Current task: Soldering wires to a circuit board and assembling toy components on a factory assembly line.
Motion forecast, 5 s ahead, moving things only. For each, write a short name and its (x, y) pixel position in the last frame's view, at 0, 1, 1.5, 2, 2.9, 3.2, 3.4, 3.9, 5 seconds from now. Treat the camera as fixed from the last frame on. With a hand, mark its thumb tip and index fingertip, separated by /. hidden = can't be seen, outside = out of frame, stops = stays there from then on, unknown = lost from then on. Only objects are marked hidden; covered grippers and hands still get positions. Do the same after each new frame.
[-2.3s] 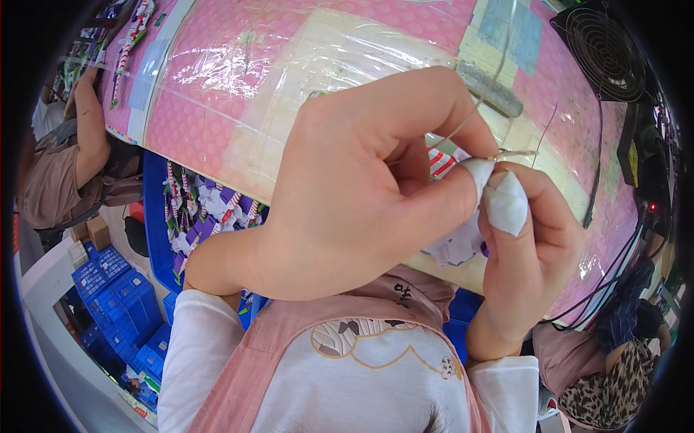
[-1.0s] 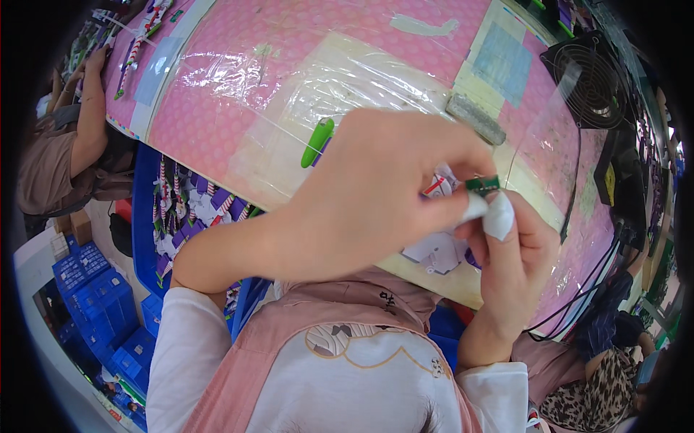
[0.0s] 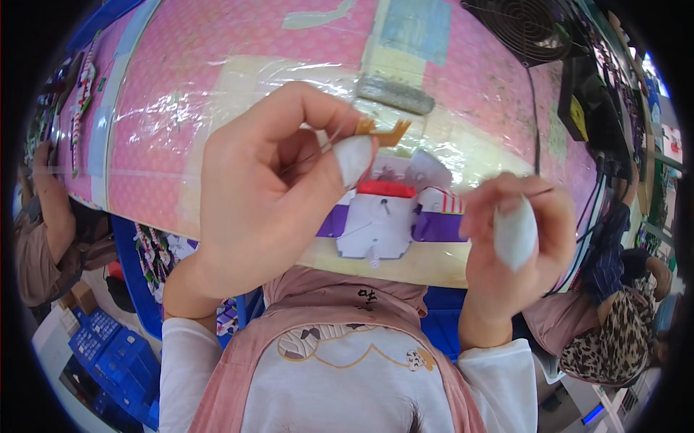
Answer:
soldering iron: hidden hidden hidden hidden (613, 140) (508, 149) (498, 146) (497, 150) hidden
thin silver solder wire: (352, 97) (414, 119) (437, 119) (482, 229) (385, 134) (358, 113) (363, 114) (364, 115) hidden
small green circuit board: (383, 132) (408, 150) (400, 153) (402, 157) (402, 86) (402, 86) (402, 86) (402, 86) hidden
left hand: (360, 148)/(353, 130) (363, 171)/(376, 145) (373, 184)/(387, 162) (386, 202)/(387, 183) (312, 111)/(310, 103) (316, 128)/(311, 117) (321, 126)/(316, 116) (319, 136)/(315, 123) (387, 124)/(400, 97)
right hand: (491, 186)/(486, 169) (435, 159)/(423, 161) (435, 163)/(423, 158) (447, 160)/(432, 179) (637, 181)/(621, 153) (547, 158)/(521, 147) (535, 151)/(509, 143) (537, 155)/(513, 153) (568, 144)/(552, 140)

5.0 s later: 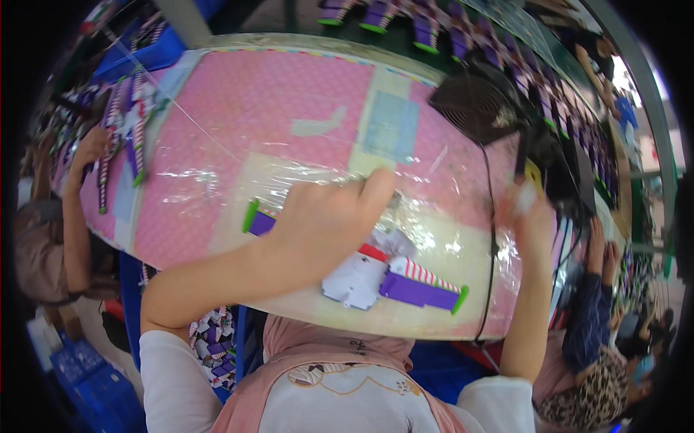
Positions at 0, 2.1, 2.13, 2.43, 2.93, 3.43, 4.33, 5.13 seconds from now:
thin silver solder wire: hidden (431, 211) (422, 207) (348, 179) (352, 220) (385, 221) hidden (384, 202)
small green circuit board: hidden (392, 245) (387, 239) (359, 225) (353, 241) (360, 243) (376, 240) (375, 234)
left hand: (367, 218)/(377, 197) (370, 251)/(372, 238) (368, 254)/(372, 241) (340, 236)/(336, 217) (333, 257)/(333, 237) (336, 266)/(344, 247) (351, 246)/(354, 230) (359, 246)/(356, 226)
right hand: (523, 208)/(511, 207) (395, 253)/(392, 241) (394, 251)/(391, 239) (383, 258)/(381, 245) (367, 253)/(365, 248) (374, 253)/(371, 246) (433, 230)/(431, 243) (395, 250)/(390, 242)

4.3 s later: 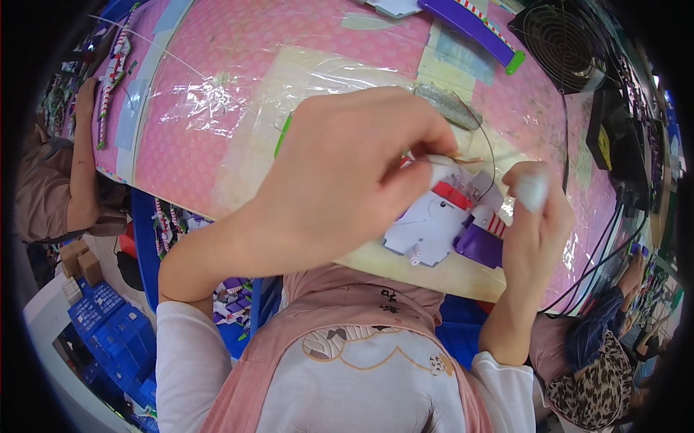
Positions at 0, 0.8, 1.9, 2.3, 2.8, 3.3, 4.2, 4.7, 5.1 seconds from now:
soldering iron: hidden hidden hidden hidden hidden (633, 166) (530, 171) (522, 176) (646, 216)
thin silver solder wire: hidden (472, 112) (502, 134) (501, 241) (518, 164) (491, 153) (419, 133) (421, 133) (443, 117)
small green circuit board: (464, 160) (465, 151) (474, 159) (480, 175) (461, 122) (456, 114) stops
left hand: (418, 166)/(425, 144) (432, 167)/(428, 139) (420, 181)/(445, 153) (430, 207)/(455, 187) (434, 149)/(434, 127) (360, 134)/(364, 123) (381, 152)/(387, 136) (383, 150)/(385, 134) (331, 97)/(331, 86)
right hand: (517, 165)/(507, 182) (481, 180)/(469, 170) (491, 171)/(475, 165) (496, 184)/(476, 176) (468, 100)/(485, 108) (648, 212)/(643, 185) (566, 179)/(544, 173) (558, 180)/(538, 179) (657, 234)/(651, 214)

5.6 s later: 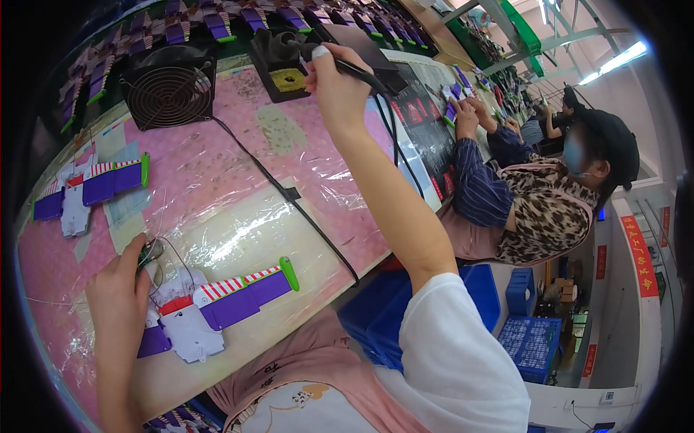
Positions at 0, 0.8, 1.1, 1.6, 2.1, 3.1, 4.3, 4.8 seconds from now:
purple and white toy wing assembly: (186, 322) (186, 322) (100, 307) (61, 277) stops
thin silver solder wire: (152, 244) (119, 252) hidden hidden (104, 411) (102, 264) (123, 308) (135, 305)
small green circuit board: (146, 252) (130, 266) hidden hidden hidden hidden hidden hidden
small green circuit board: hidden hidden hidden hidden hidden (199, 251) (207, 221) (216, 223)
left hand: (141, 273)/(140, 234) (126, 310)/(118, 279) unknown
right hand: (321, 50)/(319, 48) (269, 230)/(276, 216) (151, 277)/(161, 268) (117, 327)/(129, 317) (198, 304)/(170, 254) (180, 312)/(172, 301) (157, 317)/(160, 315) (159, 314)/(161, 310)

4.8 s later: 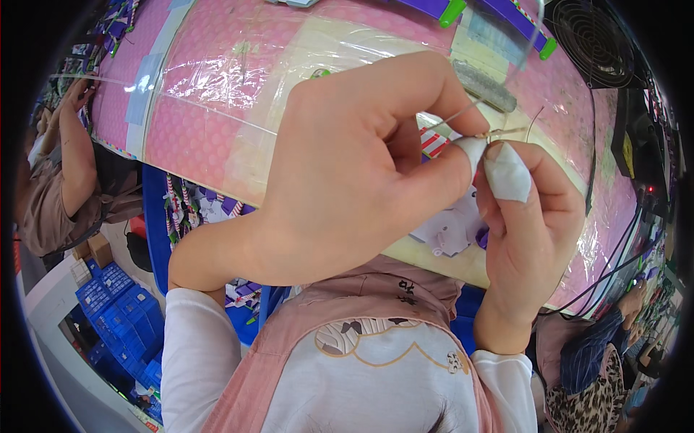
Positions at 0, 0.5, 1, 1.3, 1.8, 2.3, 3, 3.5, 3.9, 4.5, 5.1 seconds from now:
thin silver solder wire: (477, 103) (256, 85) (576, 44) (538, 52) (472, 72) (497, 81) (509, 85) (602, 43) (591, 201) (545, 142) (461, 89)
small green circuit board: (501, 132) (510, 148) (492, 116) (486, 116) (508, 131) (514, 136) (516, 136) (524, 143) (527, 145) (496, 103) (489, 98)
left hand: (432, 147)/(446, 123) (451, 166)/(485, 146) (456, 122)/(469, 100) (464, 113)/(458, 101) (474, 145)/(466, 120) (462, 148)/(474, 122) (464, 149)/(480, 121) (466, 155)/(493, 137) (472, 174)/(492, 158) (471, 123)/(474, 102) (423, 83)/(423, 75)
right hand: (504, 154)/(484, 147) (512, 172)/(494, 159) (561, 144)/(540, 155) (554, 159)/(550, 152) (525, 165)/(516, 155) (526, 156)/(515, 151) (528, 151)/(516, 152) (533, 154)/(518, 146) (534, 157)/(516, 153) (497, 79)/(520, 93) (646, 151)/(632, 136)

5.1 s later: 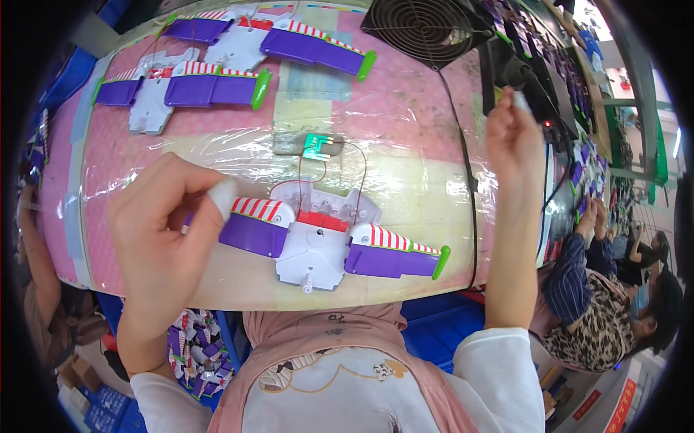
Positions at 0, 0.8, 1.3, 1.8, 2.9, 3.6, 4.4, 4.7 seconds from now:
purple and white toy wing assembly: hidden hidden hidden hidden (60, 149) (60, 149) (76, 158) (195, 271)
soldering iron: (520, 95) (412, 166) (414, 171) (405, 174) (404, 172) (533, 81) hidden hidden
thin silver solder wire: (255, 179) (256, 173) (255, 187) (255, 182) (266, 162) hidden hidden hidden
left hand: (224, 192)/(221, 188) (216, 209)/(209, 201) (222, 219)/(213, 210) (219, 217)/(216, 209) (219, 206)/(220, 198) (305, 160)/(303, 131) (64, 201)/(61, 174) (150, 299)/(177, 267)
right hand: (518, 92)/(498, 87) (451, 159)/(425, 163) (455, 165)/(430, 168) (448, 162)/(417, 164) (448, 160)/(421, 167) (532, 89)/(523, 87) (293, 57)/(293, 74) (272, 282)/(259, 263)

